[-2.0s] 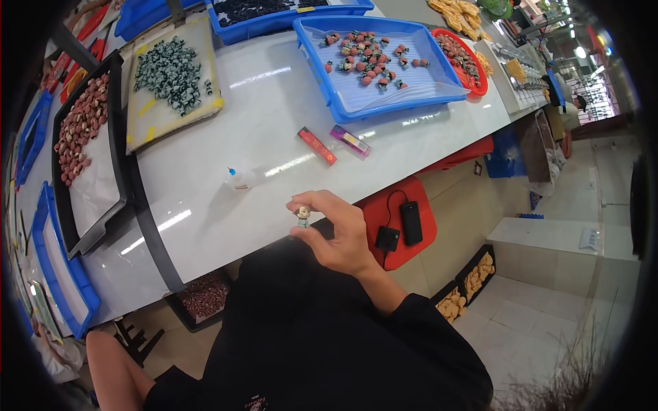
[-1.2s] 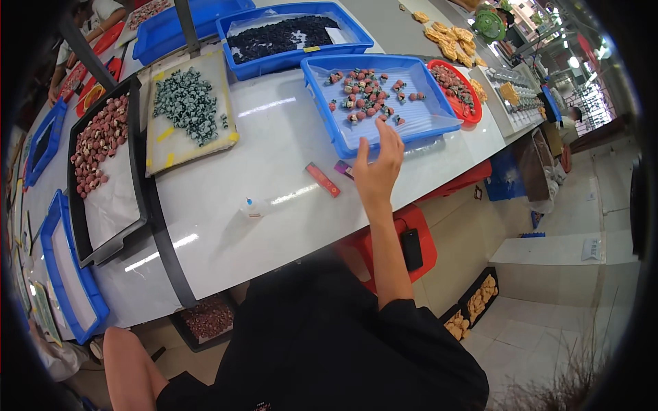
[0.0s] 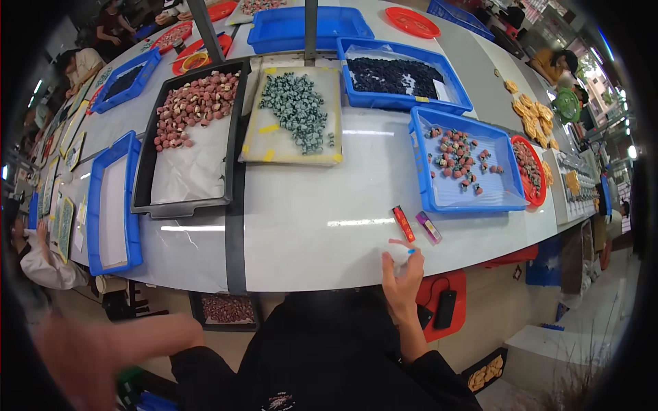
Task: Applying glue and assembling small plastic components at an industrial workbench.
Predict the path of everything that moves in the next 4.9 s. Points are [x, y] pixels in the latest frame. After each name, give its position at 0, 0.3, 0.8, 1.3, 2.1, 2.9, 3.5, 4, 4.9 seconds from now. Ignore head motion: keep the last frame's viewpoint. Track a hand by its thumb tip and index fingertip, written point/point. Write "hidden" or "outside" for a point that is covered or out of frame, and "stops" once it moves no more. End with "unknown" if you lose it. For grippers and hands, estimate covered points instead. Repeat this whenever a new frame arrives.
white glue bottle with blue nozzle: [399, 253] [399, 255] [405, 257] [407, 256] [403, 255] [401, 279] [401, 281] [389, 302] [388, 319]
pink-haired figurine head: hidden hidden hidden hidden hidden hidden hidden [323, 281] [336, 299]
left hand: [73, 262]/[79, 225] [188, 148]/[183, 140] [188, 143]/[184, 139] [280, 132]/[279, 124] [331, 249]/[327, 242] [320, 266]/[327, 257] [330, 253]/[331, 244] [325, 284]/[328, 268] [330, 304]/[330, 290]
right hand: [384, 257]/[394, 247] [386, 256]/[396, 250] [389, 256]/[399, 255] [392, 255]/[399, 256] [388, 258]/[396, 251] [391, 288]/[402, 266] [390, 287]/[402, 268] [382, 309]/[396, 289] [375, 329]/[391, 308]

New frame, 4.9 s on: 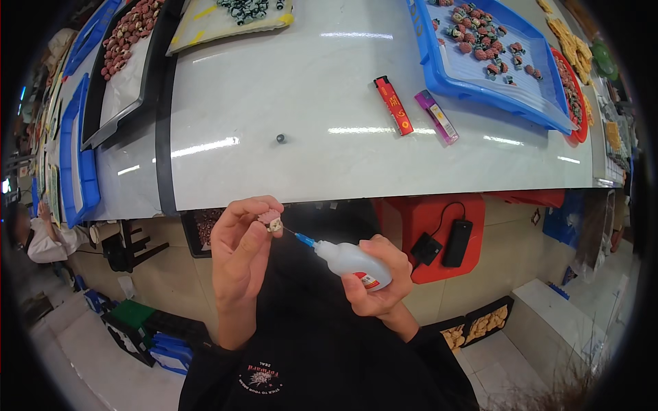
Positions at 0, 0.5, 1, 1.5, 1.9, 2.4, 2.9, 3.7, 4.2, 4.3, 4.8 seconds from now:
white glue bottle with blue nozzle: [355, 264] [355, 264] [364, 268] [365, 275] [366, 279] [358, 284] [356, 286] [385, 258] [355, 110] [346, 104] [337, 109]
pink-haired figurine head: [271, 221] [280, 221] [284, 230] [288, 234] [296, 235] [291, 236] [292, 238] [286, 232] [268, 224] [265, 223] [258, 217]
left hand: [259, 229]/[263, 204] [266, 229]/[269, 209] [276, 241]/[277, 220] [282, 245]/[285, 224] [287, 245]/[288, 229] [284, 245]/[285, 229] [283, 244]/[286, 228] [275, 237]/[278, 223] [260, 230]/[265, 217] [257, 229]/[262, 213] [249, 225]/[256, 201]
right hand: [341, 274]/[364, 244] [344, 271]/[365, 243] [350, 276]/[370, 245] [350, 281]/[371, 249] [339, 278]/[365, 246] [337, 281]/[329, 294] [348, 283]/[350, 281] [394, 251]/[410, 224] [357, 123]/[384, 105] [347, 116]/[372, 97] [296, 145]/[293, 127]

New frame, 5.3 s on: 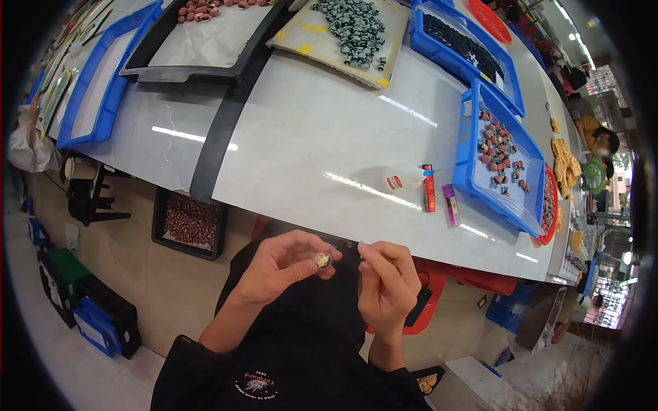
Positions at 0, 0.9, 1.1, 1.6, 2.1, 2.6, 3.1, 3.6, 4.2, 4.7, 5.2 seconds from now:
pink-haired figurine head: [323, 260] [349, 299] [351, 295] [355, 301] [366, 314] [367, 333] [366, 351] [372, 359] [375, 352] [375, 345] [378, 338]
small teal figurine body: hidden hidden hidden [354, 313] [363, 325] [366, 346] [367, 363] [376, 369] [384, 360] [380, 355] [385, 347]
left hand: [317, 263]/[326, 250] [343, 311]/[351, 292] [344, 304]/[354, 285] [348, 303]/[361, 275] [361, 316]/[370, 294] [363, 313]/[359, 309] [362, 325]/[362, 325] [367, 344]/[358, 340] [363, 347]/[365, 338] [364, 341]/[363, 337] [365, 331]/[365, 330]
right hand: [364, 258]/[364, 246] [345, 311]/[361, 302] [342, 310]/[364, 296] [328, 319]/[356, 281] [335, 328]/[367, 297] [346, 365]/[357, 317] [348, 380]/[357, 334] [376, 393]/[354, 349] [395, 381]/[354, 345] [394, 373]/[351, 338] [401, 365]/[353, 335]

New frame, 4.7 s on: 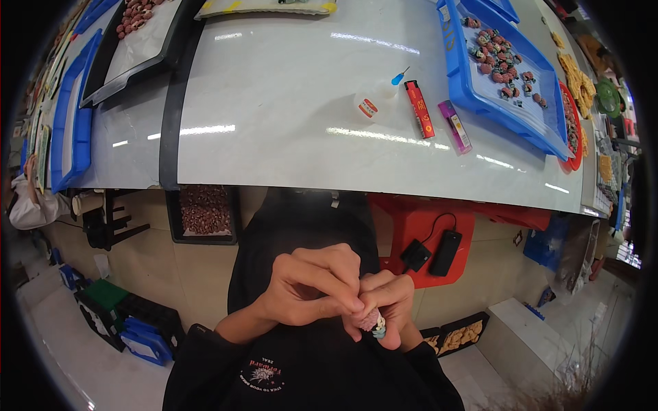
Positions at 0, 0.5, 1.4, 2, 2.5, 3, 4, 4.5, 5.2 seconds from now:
pink-haired figurine head: [371, 321] [375, 311] [374, 305] [371, 305] [367, 302] [370, 304] [363, 304] [369, 299] [367, 300]
small teal figurine body: [378, 333] [384, 322] [383, 317] [380, 317] [376, 313] [373, 318] [359, 317] [370, 313] [364, 311]
left hand: [353, 318]/[353, 312] [356, 304]/[356, 303] [349, 296]/[353, 288] [343, 300]/[352, 288] [340, 296]/[346, 283] [353, 291]/[361, 286] [350, 292]/[359, 289] [356, 282]/[359, 283] [350, 286]/[356, 285]
right hand: [400, 355]/[343, 313] [408, 344]/[346, 308] [402, 340]/[348, 293] [398, 339]/[344, 294] [395, 332]/[344, 292] [386, 341]/[347, 290] [346, 344]/[350, 290] [368, 341]/[354, 284] [350, 336]/[356, 284]

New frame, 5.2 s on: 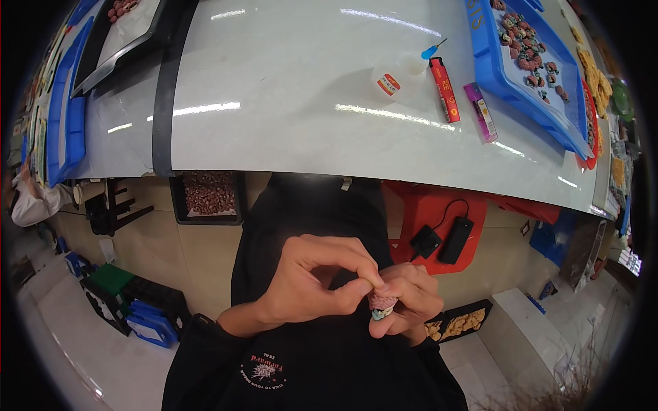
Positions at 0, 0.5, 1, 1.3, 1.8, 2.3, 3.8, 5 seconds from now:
white glue bottle with blue nozzle: [397, 79] [397, 79] [397, 79] [397, 79] [397, 79] [397, 79] [419, 220] [414, 211]
pink-haired figurine head: [382, 302] [468, 248] hidden hidden hidden hidden hidden hidden
small teal figurine body: [378, 314] [460, 260] hidden hidden hidden hidden hidden hidden
red lighter: [444, 90] [444, 90] [444, 90] [444, 90] [444, 90] [444, 90] [447, 226] hidden
left hand: [365, 286]/[371, 286] [341, 245]/[352, 243] [318, 207]/[330, 204] [357, 223]/[358, 215] [357, 238]/[355, 231] [335, 216]/[345, 201] [417, 232]/[412, 215] [411, 225]/[402, 209]
right hand: [362, 341]/[371, 284] [454, 260]/[457, 217] [529, 135]/[534, 124] [374, 232]/[376, 216] [380, 243]/[384, 238] [430, 175]/[430, 171] [449, 217]/[443, 226] [395, 231]/[390, 242]

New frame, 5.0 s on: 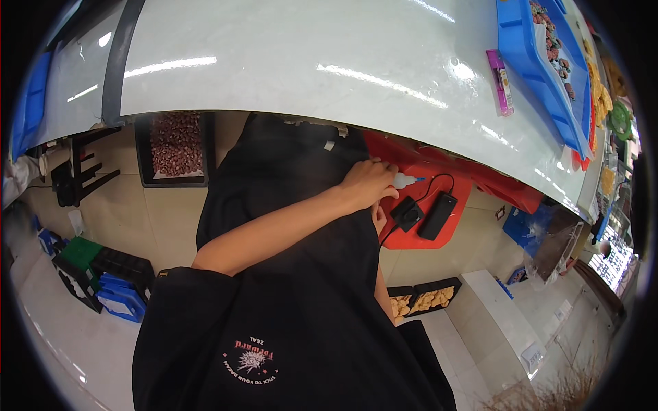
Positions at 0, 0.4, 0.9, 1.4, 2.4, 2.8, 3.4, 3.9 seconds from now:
right hand: [374, 200]/[366, 212] [419, 188]/[413, 194] [428, 179]/[428, 184] stops

